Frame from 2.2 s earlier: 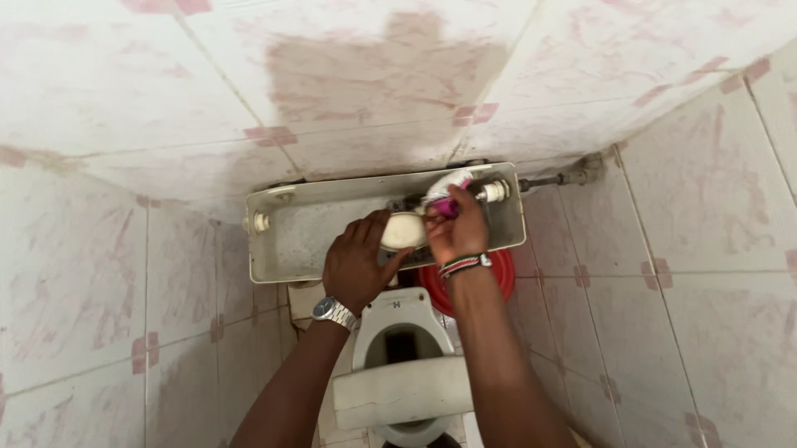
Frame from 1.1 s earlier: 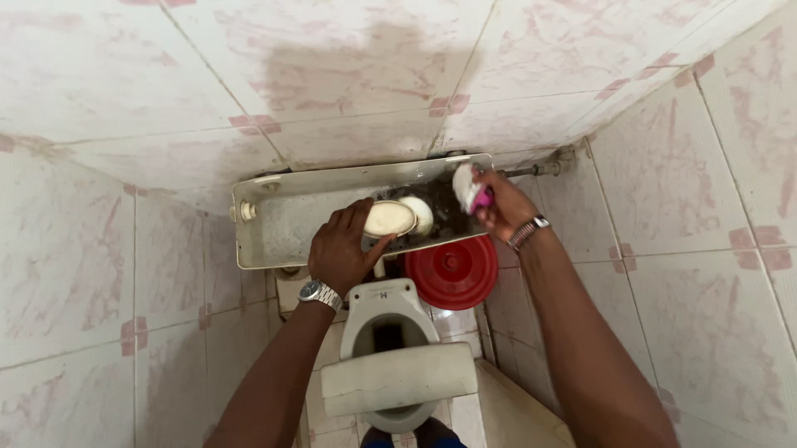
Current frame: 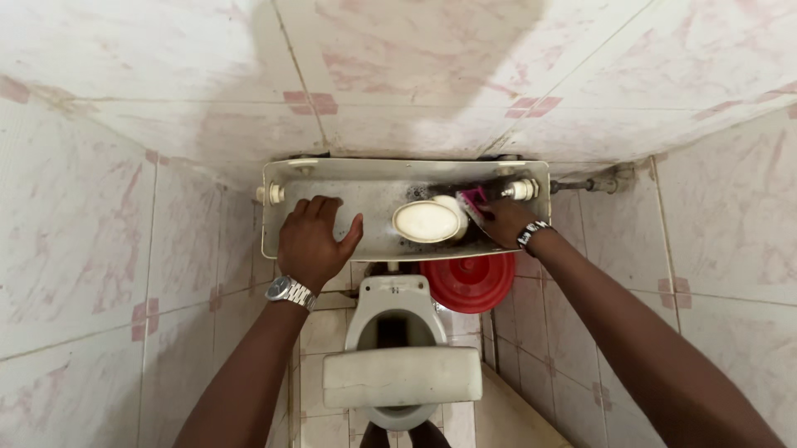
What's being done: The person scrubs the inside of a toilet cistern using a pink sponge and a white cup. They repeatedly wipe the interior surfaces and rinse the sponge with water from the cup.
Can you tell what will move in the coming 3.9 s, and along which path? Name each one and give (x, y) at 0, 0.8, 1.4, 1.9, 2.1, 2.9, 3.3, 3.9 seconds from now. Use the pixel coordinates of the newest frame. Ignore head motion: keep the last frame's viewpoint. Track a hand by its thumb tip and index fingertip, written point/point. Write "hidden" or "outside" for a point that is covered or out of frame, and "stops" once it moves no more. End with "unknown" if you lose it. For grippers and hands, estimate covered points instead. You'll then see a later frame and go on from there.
pink scrub brush with white bristles: (474, 205) (473, 225) (451, 233) (444, 234) (460, 226) (441, 234) (465, 208) (468, 192)
left hand: (359, 218)/(338, 205) (357, 221)/(339, 208) (439, 288)/(420, 250) (437, 288)/(418, 250) (438, 292)/(418, 252) (442, 287)/(421, 251) stops
right hand: (475, 218)/(480, 216) (494, 235)/(492, 225) (464, 236)/(458, 207) (450, 226)/(437, 220) (478, 219)/(478, 217) (444, 237)/(434, 225) (462, 221)/(473, 219) (459, 206)/(465, 201)

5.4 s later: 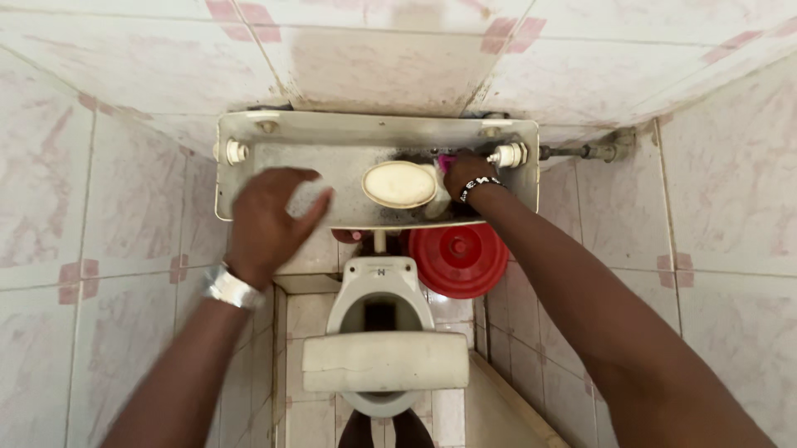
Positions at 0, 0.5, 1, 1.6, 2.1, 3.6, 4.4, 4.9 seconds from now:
pink scrub brush with white bristles: (446, 164) (454, 161) (407, 163) (368, 146) (365, 142) hidden (352, 145) (365, 177)
left hand: (329, 196)/(316, 179) (283, 170)/(270, 158) (284, 173)/(281, 168) (279, 172)/(271, 164) (267, 170)/(265, 152) (262, 164)/(260, 150) (262, 171)/(260, 154) (258, 179)/(258, 158)
right hand: (453, 173)/(461, 167) (451, 188)/(454, 176) (396, 164)/(410, 161) (354, 156)/(379, 137) (371, 192)/(370, 183) (318, 199)/(318, 191) (369, 196)/(367, 187) (358, 177)/(355, 169)

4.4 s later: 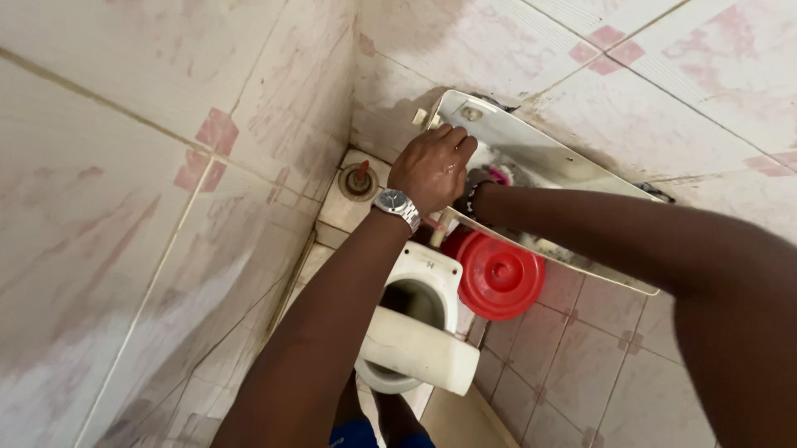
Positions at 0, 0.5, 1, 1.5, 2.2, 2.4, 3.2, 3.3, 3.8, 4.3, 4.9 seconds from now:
pink scrub brush with white bristles: (496, 177) (497, 211) (504, 175) (505, 180) (502, 172) (504, 171) (523, 167) (537, 165) (487, 214) (506, 168) hidden
left hand: (459, 169)/(467, 155) (449, 172)/(463, 157) (447, 171)/(453, 162) (569, 286)/(571, 271) (591, 371)/(577, 350) (596, 364)/(578, 344) (492, 189)/(458, 191) (488, 174)/(456, 187) (476, 151)/(458, 166) (472, 147)/(461, 157) (475, 142)/(462, 155)
right hand: (485, 226)/(482, 216) (495, 208)/(489, 198) (505, 185)/(507, 170) (495, 183)/(513, 174) (493, 178)/(508, 172) (492, 178)/(508, 174) (524, 162)/(529, 162) (545, 154)/(537, 159) (466, 218)/(487, 211) (462, 220)/(480, 211) (468, 220)/(482, 215)

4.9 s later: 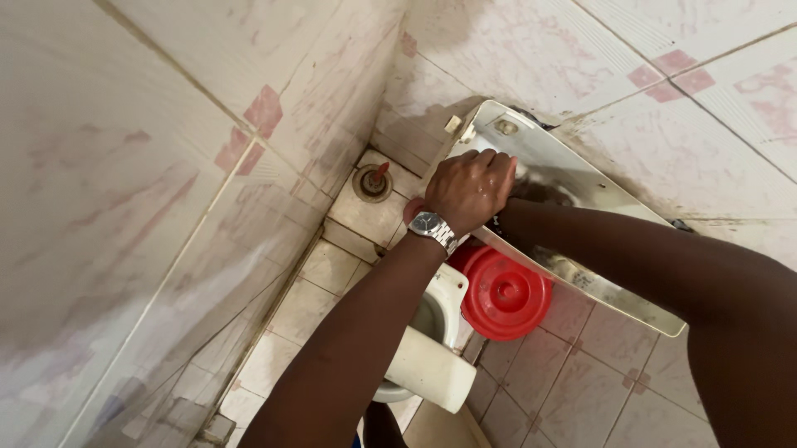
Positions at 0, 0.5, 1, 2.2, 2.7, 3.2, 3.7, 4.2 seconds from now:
pink scrub brush with white bristles: hidden hidden (520, 244) hidden hidden (542, 211) (520, 210) (511, 211)
right hand: (483, 240)/(497, 237) (460, 213)/(471, 214) (509, 206)/(521, 201) (495, 233)/(500, 231) (465, 206)/(467, 205) (571, 212)/(574, 207) (526, 221)/(521, 219) (516, 219)/(512, 209)

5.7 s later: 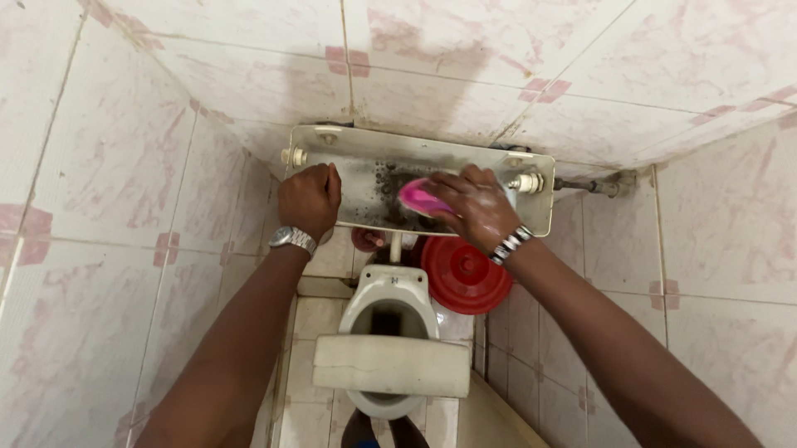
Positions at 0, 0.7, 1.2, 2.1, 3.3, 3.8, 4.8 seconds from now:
pink scrub brush with white bristles: (426, 199) (465, 202) (496, 195) (481, 196) stops
left hand: (336, 165)/(328, 189) (337, 168)/(327, 188) (335, 167)/(327, 189) (9, 149)/(138, 15) (254, 172)/(318, 151) (357, 190)/(351, 172) (364, 197)/(350, 202)
right hand: (434, 217)/(424, 184) (468, 220)/(467, 190) (488, 205)/(510, 179) (473, 207)/(491, 195) stops

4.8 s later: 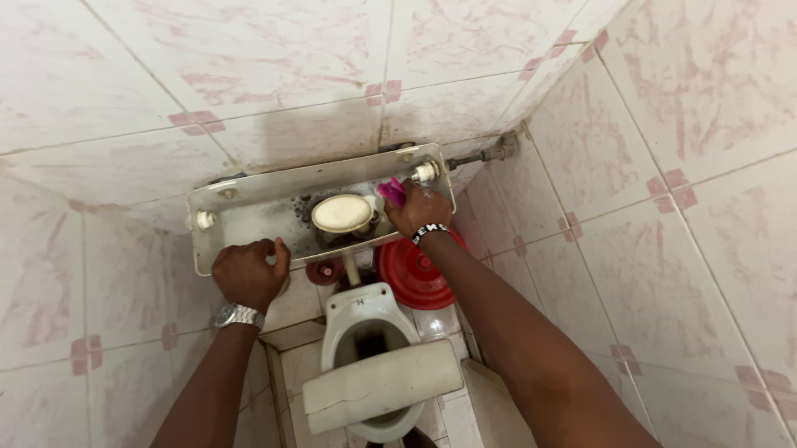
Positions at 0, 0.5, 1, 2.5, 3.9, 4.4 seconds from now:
left hand: (279, 240)/(271, 249) (278, 243)/(273, 260) (276, 244)/(271, 262) (266, 236)/(249, 258) (262, 232)/(246, 247) (258, 232)/(247, 247)
right hand: (388, 204)/(404, 195) (385, 206)/(404, 194) (383, 205)/(400, 195) (382, 202)/(398, 196) (375, 216)/(397, 203) (372, 215)/(401, 203)

